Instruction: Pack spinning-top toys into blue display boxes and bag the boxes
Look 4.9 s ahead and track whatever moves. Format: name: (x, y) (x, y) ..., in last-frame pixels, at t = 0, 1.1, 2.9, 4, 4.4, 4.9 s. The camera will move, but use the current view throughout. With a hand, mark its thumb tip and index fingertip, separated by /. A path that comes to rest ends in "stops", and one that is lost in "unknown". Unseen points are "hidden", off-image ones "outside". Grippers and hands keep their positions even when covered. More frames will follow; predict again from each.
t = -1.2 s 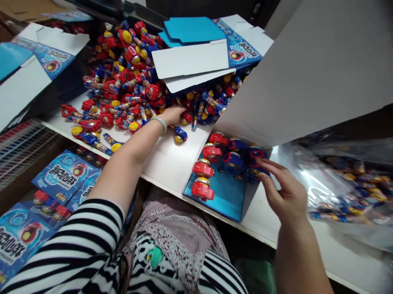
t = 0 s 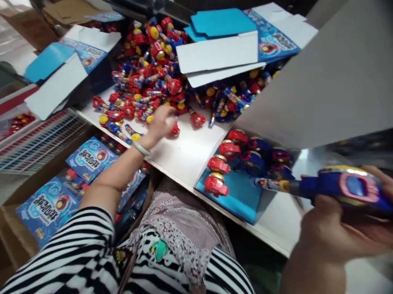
blue spinning-top toy: hidden (184, 139) (245, 209) stops
red spinning-top toy: (196, 120) (196, 120) (275, 177) (272, 199) (275, 201) (281, 206)
red spinning-top toy: hidden hidden hidden (198, 124) hidden (288, 239)
left hand: (179, 124)/(177, 118) (181, 160)/(188, 121) (253, 184)/(312, 158) (200, 136)/(197, 117) (321, 223)/(387, 221) (273, 181)/(280, 179)

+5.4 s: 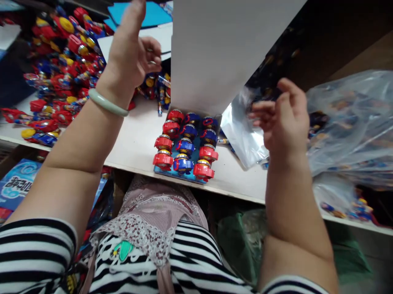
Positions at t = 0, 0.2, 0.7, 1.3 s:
blue display box: (187, 145) (188, 141) (192, 140) (192, 139)
left hand: outside/(167, 12) outside/(183, 49) (172, 125)/(171, 104) (165, 141)/(167, 123)
right hand: (281, 93)/(277, 81) (311, 37)/(248, 68) (224, 135)/(227, 120) (218, 153)/(218, 135)

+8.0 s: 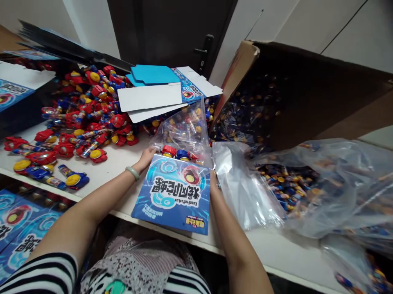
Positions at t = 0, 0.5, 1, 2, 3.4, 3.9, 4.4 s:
clear plastic bag: hidden hidden (185, 136) (189, 134) (183, 165) (183, 164) (178, 175)

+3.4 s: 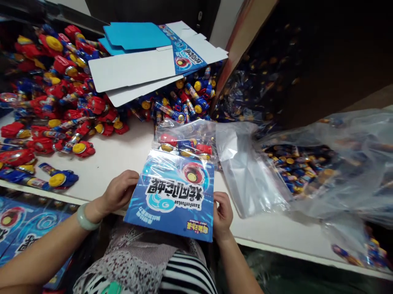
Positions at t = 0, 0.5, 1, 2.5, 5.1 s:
clear plastic bag: (181, 155) (181, 154) (176, 168) (170, 195) (164, 228)
left hand: (134, 179)/(139, 177) (140, 172)/(142, 176) (126, 195)/(130, 198) (118, 225)/(117, 229) (70, 268)/(79, 253)
right hand: (214, 196)/(210, 194) (206, 177)/(207, 171) unknown

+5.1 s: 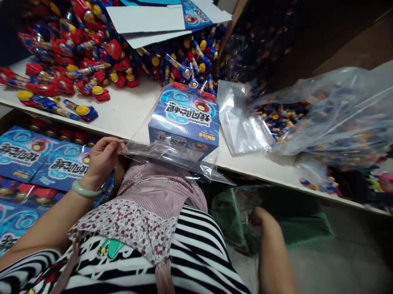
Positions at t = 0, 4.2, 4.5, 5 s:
blue display box: (185, 121) outside outside outside
red spinning-top toy: (179, 87) outside outside outside
clear plastic bag: (181, 135) outside outside outside
left hand: (118, 144)/(120, 142) outside outside outside

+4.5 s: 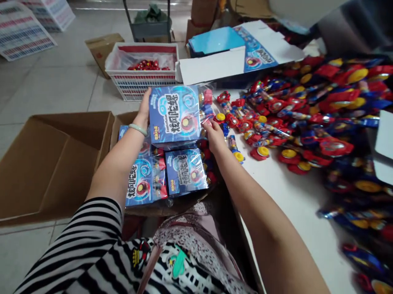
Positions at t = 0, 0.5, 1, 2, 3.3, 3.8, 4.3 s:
blue display box: (178, 116) (180, 124) hidden hidden hidden hidden hidden
red spinning-top toy: (207, 96) (204, 111) hidden hidden hidden hidden hidden
clear plastic bag: (182, 116) (182, 124) hidden hidden hidden hidden hidden
white and blue folding box blank: (385, 135) (385, 135) outside outside hidden hidden outside
left hand: (150, 87)/(163, 97) (159, 98)/(167, 111) (345, 145)/(347, 134) outside unknown
right hand: (202, 123)/(204, 119) (198, 130)/(202, 125) outside unknown

